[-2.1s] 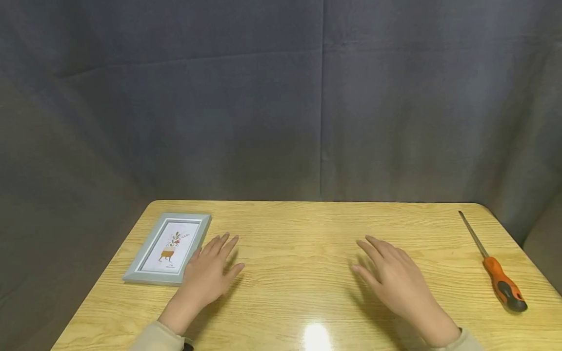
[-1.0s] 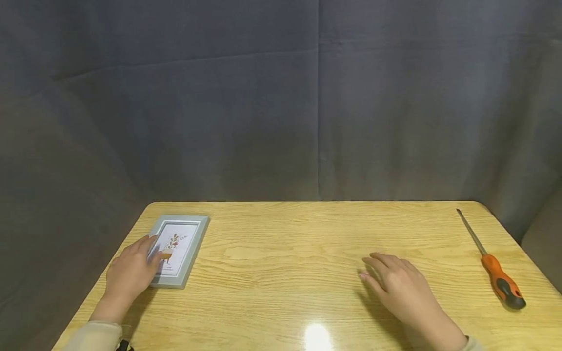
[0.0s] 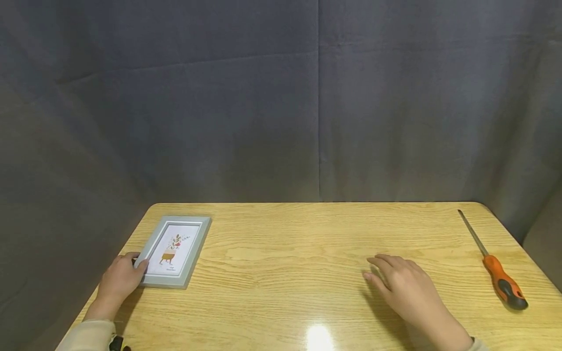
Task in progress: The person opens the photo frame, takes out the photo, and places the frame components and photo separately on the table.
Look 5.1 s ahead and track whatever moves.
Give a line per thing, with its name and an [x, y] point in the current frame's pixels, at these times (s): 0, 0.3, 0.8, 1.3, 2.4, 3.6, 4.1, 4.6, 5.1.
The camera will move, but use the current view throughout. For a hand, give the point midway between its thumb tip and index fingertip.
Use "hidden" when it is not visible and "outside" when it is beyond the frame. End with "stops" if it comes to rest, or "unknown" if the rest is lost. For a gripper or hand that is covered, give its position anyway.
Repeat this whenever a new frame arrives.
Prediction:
gray photo frame: [171, 251] [174, 250] [179, 250] [193, 248] [224, 246] [260, 246] [271, 245] stops
left hand: [151, 253] [152, 253] [159, 254] [173, 253] [204, 251] [239, 249] [250, 248] [253, 248] [254, 247]
right hand: [363, 262] [362, 263] [362, 263] [362, 264] [365, 266] [365, 266] [371, 264] [380, 265] [381, 266]

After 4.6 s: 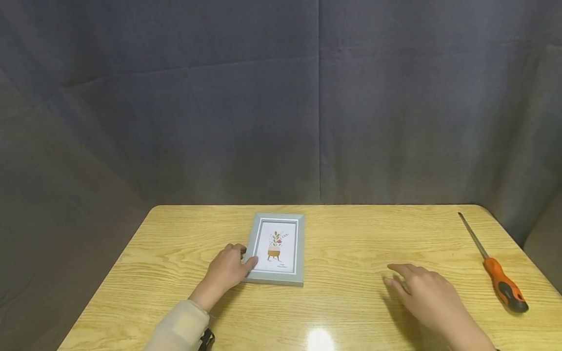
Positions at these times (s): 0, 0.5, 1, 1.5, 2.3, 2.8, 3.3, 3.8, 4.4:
gray photo frame: [276, 247] [275, 247] [277, 244] [278, 243] [284, 237] [295, 233] [306, 231] [314, 227] [320, 224]
left hand: [254, 249] [255, 249] [254, 242] [255, 235] [265, 224] [281, 219] [295, 218] [308, 220] [317, 221]

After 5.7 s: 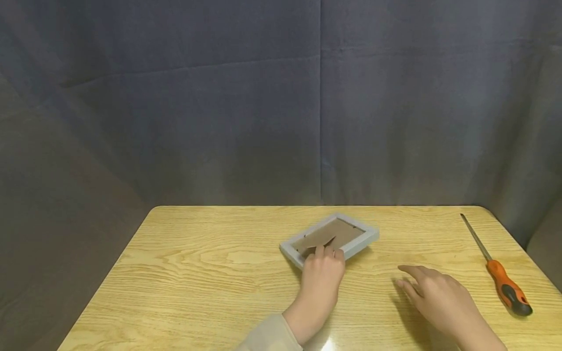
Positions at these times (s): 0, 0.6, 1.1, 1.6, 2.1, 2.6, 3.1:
left hand: [330, 260] [319, 263] [317, 268] [327, 267] [333, 251] [321, 231] [307, 219]

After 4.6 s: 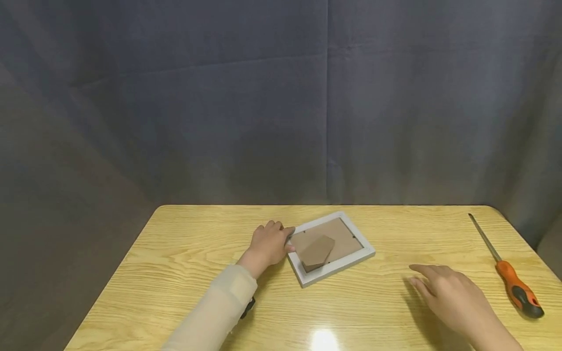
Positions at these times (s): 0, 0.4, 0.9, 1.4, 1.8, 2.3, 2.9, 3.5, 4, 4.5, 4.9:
gray photo frame: [328, 247] [327, 249] [327, 251] [331, 249] [336, 246] stops
left hand: [296, 234] [296, 248] [295, 259] [306, 271] [317, 272] [322, 274] [319, 265] [315, 254] stops
right hand: [402, 268] [406, 268] [405, 270] [404, 270] [403, 269] [401, 270] [408, 273] [441, 273] [474, 269] [495, 261] [493, 262]

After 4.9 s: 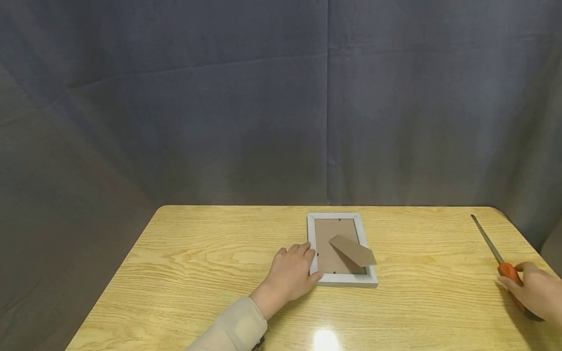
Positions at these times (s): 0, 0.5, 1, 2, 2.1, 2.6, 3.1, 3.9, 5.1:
orange-handled screwdriver: [506, 269] [505, 268] [509, 268] [490, 261] [484, 259] [448, 258] [420, 262] [395, 258] [376, 260]
left hand: [318, 256] [317, 257] [320, 259] [316, 269] stops
right hand: [496, 264] [495, 265] [504, 266] [487, 258] [480, 256] [449, 259] [425, 263] [402, 260] [386, 258]

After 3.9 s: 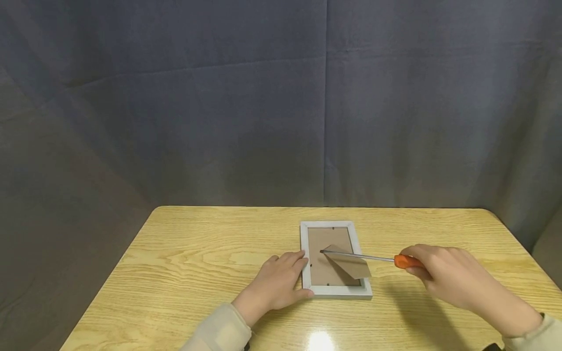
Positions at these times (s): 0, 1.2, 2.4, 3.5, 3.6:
orange-handled screwdriver: [391, 259] [373, 261] [364, 251] [353, 239] [353, 239]
right hand: [398, 261] [383, 259] [382, 247] [370, 232] [369, 232]

